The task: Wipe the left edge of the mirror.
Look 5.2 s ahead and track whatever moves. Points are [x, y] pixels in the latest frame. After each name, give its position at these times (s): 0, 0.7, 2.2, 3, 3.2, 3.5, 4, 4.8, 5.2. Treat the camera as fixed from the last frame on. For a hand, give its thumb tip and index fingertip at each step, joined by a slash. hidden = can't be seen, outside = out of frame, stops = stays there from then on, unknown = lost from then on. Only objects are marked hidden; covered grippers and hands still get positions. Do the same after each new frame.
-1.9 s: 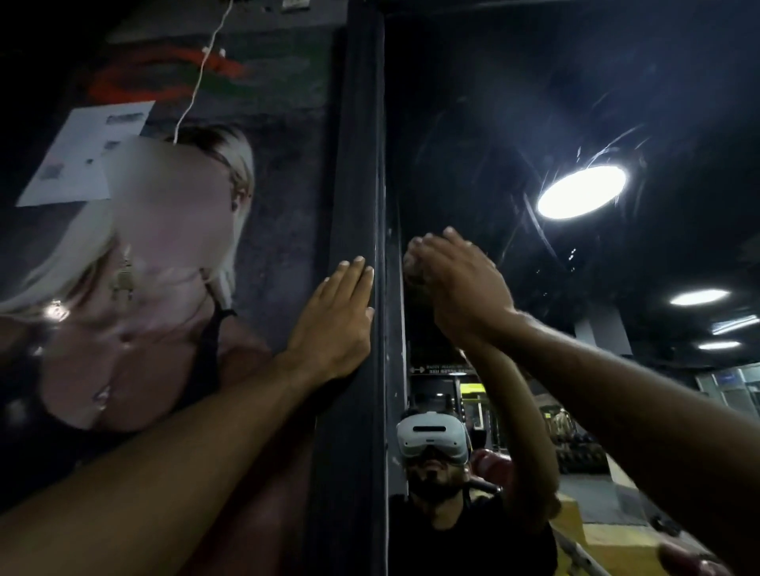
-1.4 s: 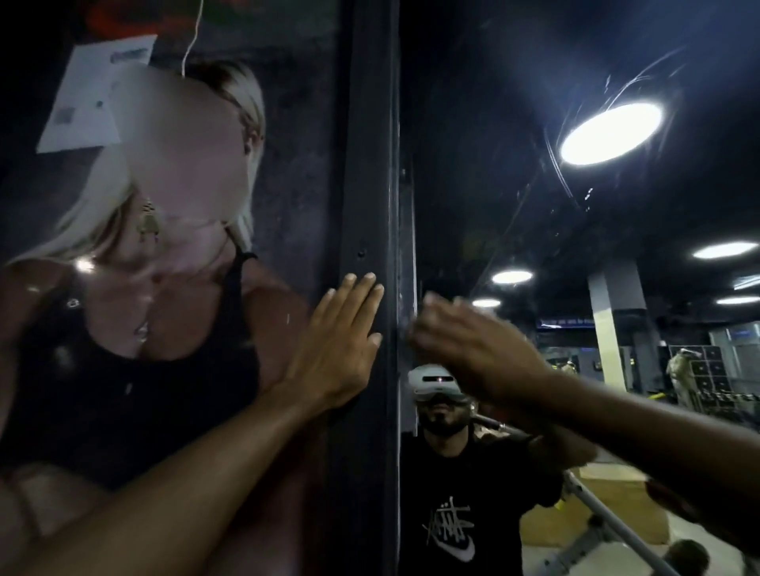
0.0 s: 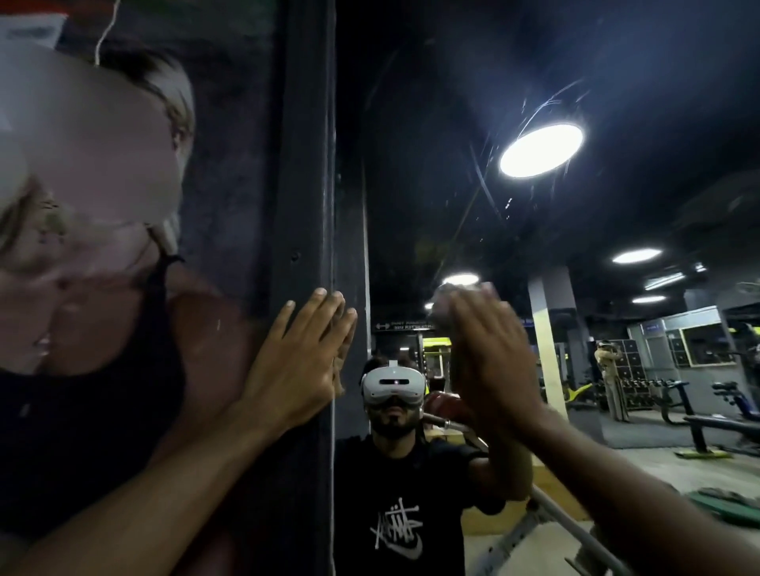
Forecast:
grey-purple cleaning cloth: [451, 304] [451, 315] [661, 294] [672, 217] [595, 223] [637, 215] [687, 310] [715, 240] [712, 219]
left hand: [332, 354]/[343, 311] [408, 322]/[408, 279] [498, 341]/[494, 296] [561, 285]/[541, 240] [561, 285]/[541, 239] [560, 285]/[543, 240] [618, 320]/[608, 275] [651, 262]/[639, 222] [677, 261]/[665, 219]
right hand: [464, 342]/[458, 291] [459, 350]/[449, 307] [660, 317]/[676, 279] [671, 237]/[685, 199] [595, 242]/[587, 209] [635, 240]/[632, 211] [693, 341]/[685, 301] [719, 264]/[711, 232] [708, 246]/[706, 214]

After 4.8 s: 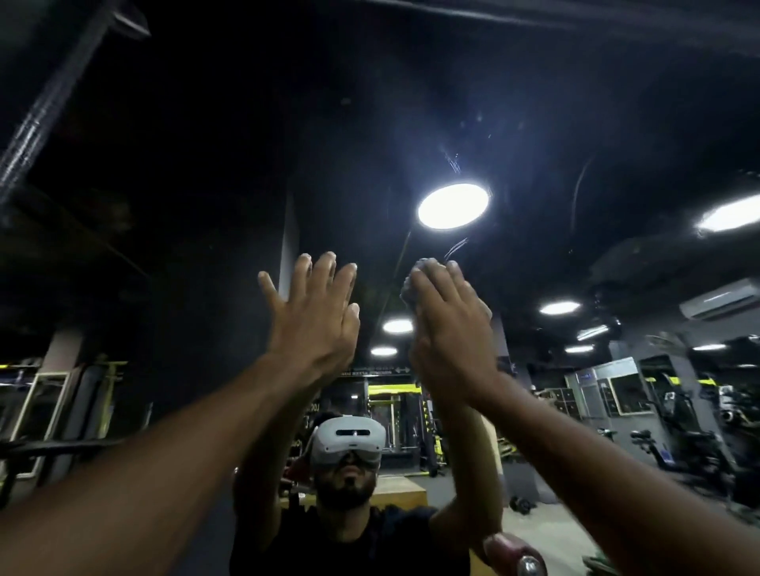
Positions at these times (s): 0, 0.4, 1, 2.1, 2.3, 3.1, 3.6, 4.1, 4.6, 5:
grey-purple cleaning cloth: [418, 281] [420, 261] [539, 357] [552, 297] [596, 238] [623, 329] [711, 322] [672, 298] [633, 260] [659, 290]
left hand: [351, 302]/[347, 260] [381, 302]/[374, 258] [441, 421]/[433, 365] [524, 305]/[505, 263] [508, 303]/[491, 257] [551, 375]/[545, 321] [615, 359]/[595, 311] [615, 327]/[600, 281] [607, 294]/[590, 258] [655, 343]/[631, 291]
right hand: [421, 307]/[415, 273] [421, 288]/[412, 255] [556, 387]/[543, 346] [561, 313]/[549, 283] [599, 254]/[591, 234] [639, 345]/[623, 316] [728, 333]/[709, 314] [674, 326]/[675, 284] [639, 280]/[631, 255] [670, 312]/[657, 281]

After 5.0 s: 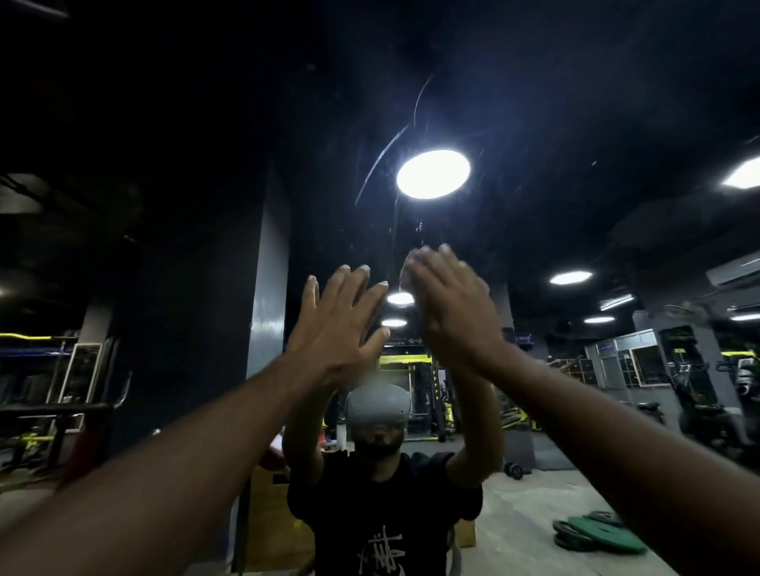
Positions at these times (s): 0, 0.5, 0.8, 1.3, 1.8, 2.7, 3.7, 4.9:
grey-purple cleaning cloth: [413, 271] [466, 315] [453, 326] [501, 352] [523, 272] [608, 288] [611, 312] [675, 366]
left hand: [388, 325]/[380, 272] [415, 335]/[416, 298] [415, 342]/[417, 300] [463, 354]/[457, 311] [466, 301]/[460, 259] [526, 338]/[525, 295] [587, 298]/[574, 254] [579, 407]/[561, 353]
right hand: [423, 294]/[412, 261] [487, 336]/[471, 297] [465, 354]/[454, 308] [523, 382]/[504, 336] [543, 287]/[526, 255] [623, 302]/[609, 272] [628, 337]/[612, 298] [694, 401]/[680, 354]

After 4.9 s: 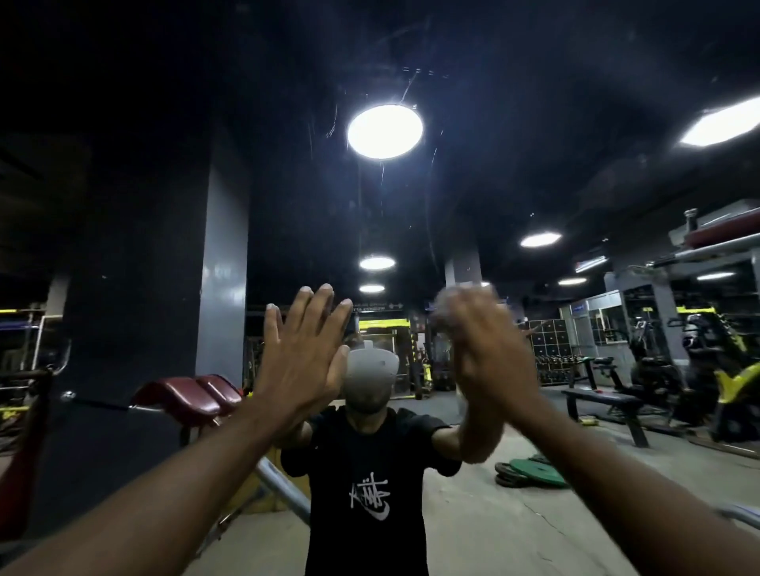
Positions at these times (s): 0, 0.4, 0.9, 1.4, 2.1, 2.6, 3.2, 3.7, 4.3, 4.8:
grey-purple cleaning cloth: [448, 309] [469, 300] [541, 232] [575, 175] [539, 293] [588, 285] [651, 178] [640, 243] [656, 293] [681, 240]
left hand: [345, 348]/[341, 299] [406, 344]/[405, 301] [445, 285]/[441, 246] [456, 247]/[443, 209] [494, 326]/[482, 279] [553, 291]/[543, 249] [560, 247]/[550, 203] [574, 298]/[560, 256] [611, 318]/[594, 278] [655, 257]/[637, 217]
right hand: [462, 340]/[451, 297] [480, 325]/[468, 286] [550, 251]/[534, 235] [578, 188]/[575, 170] [544, 327]/[542, 282] [598, 306]/[588, 269] [652, 194]/[652, 173] [656, 268]/[644, 238] [670, 318]/[661, 275] [695, 256]/[678, 234]

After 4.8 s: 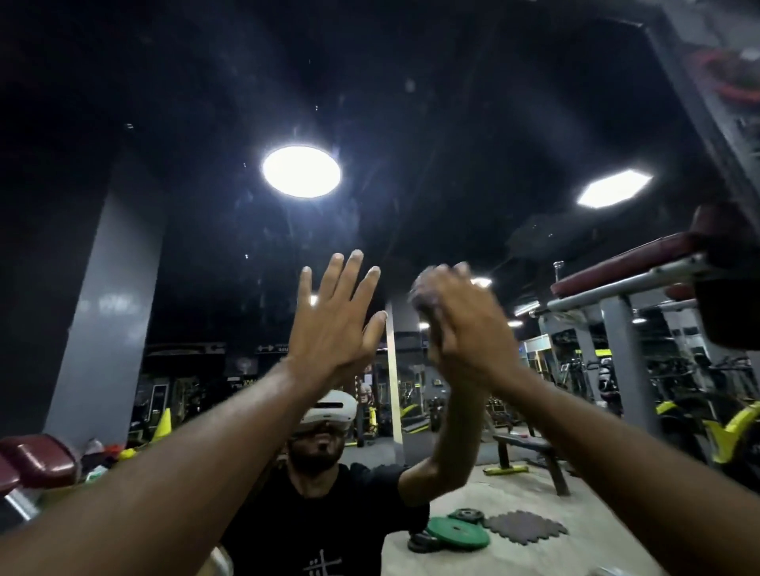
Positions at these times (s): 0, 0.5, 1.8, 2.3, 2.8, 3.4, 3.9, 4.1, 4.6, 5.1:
grey-purple cleaning cloth: [425, 292] [449, 269] [540, 271] [589, 286] [612, 301] [661, 285] [652, 273] [645, 324] [691, 310] [687, 247]
left hand: [381, 312]/[371, 265] [384, 316]/[375, 266] [495, 306]/[481, 261] [507, 346]/[489, 300] [517, 376]/[506, 330] [571, 335]/[551, 296] [570, 337]/[550, 297] [574, 337]/[561, 302] [650, 352]/[625, 318] [656, 324]/[630, 290]
right hand: [439, 311]/[422, 286] [466, 291]/[445, 273] [558, 291]/[540, 267] [597, 308]/[589, 284] [617, 316]/[619, 288] [664, 291]/[663, 274] [654, 287]/[652, 267] [664, 344]/[642, 315] [701, 332]/[696, 299] [691, 256]/[691, 237]

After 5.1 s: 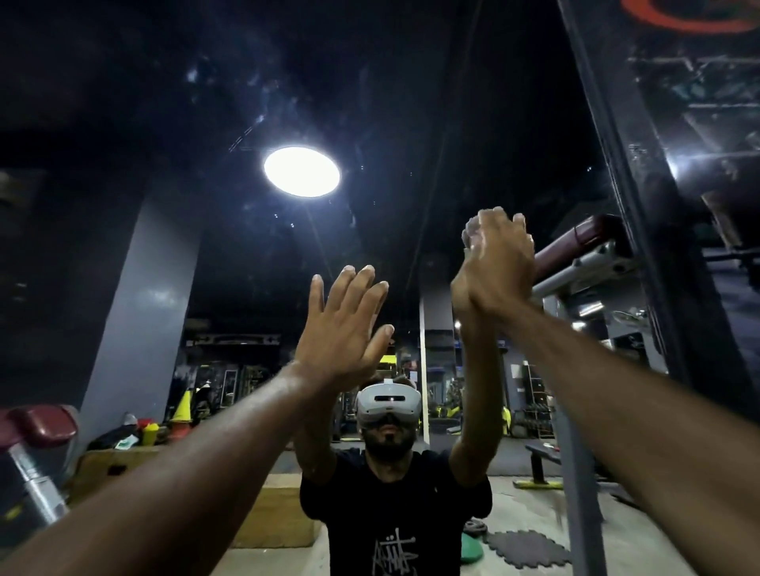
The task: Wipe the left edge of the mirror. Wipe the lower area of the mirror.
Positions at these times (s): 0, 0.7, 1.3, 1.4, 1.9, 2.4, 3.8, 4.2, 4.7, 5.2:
grey-purple cleaning cloth: [475, 233] [444, 333] [553, 251] [511, 249] [548, 333] [507, 351] outside outside [633, 387] [635, 349]
left hand: [388, 327]/[380, 287] [401, 345]/[402, 300] [473, 301]/[462, 257] [480, 300]/[467, 257] [505, 374]/[492, 326] [437, 389]/[420, 336] outside outside [535, 450]/[518, 393] [538, 417]/[521, 358]
right hand: [479, 243]/[481, 221] [458, 357]/[447, 311] [555, 259]/[562, 232] [517, 266]/[516, 234] [563, 364]/[549, 316] [523, 387]/[500, 343] unknown

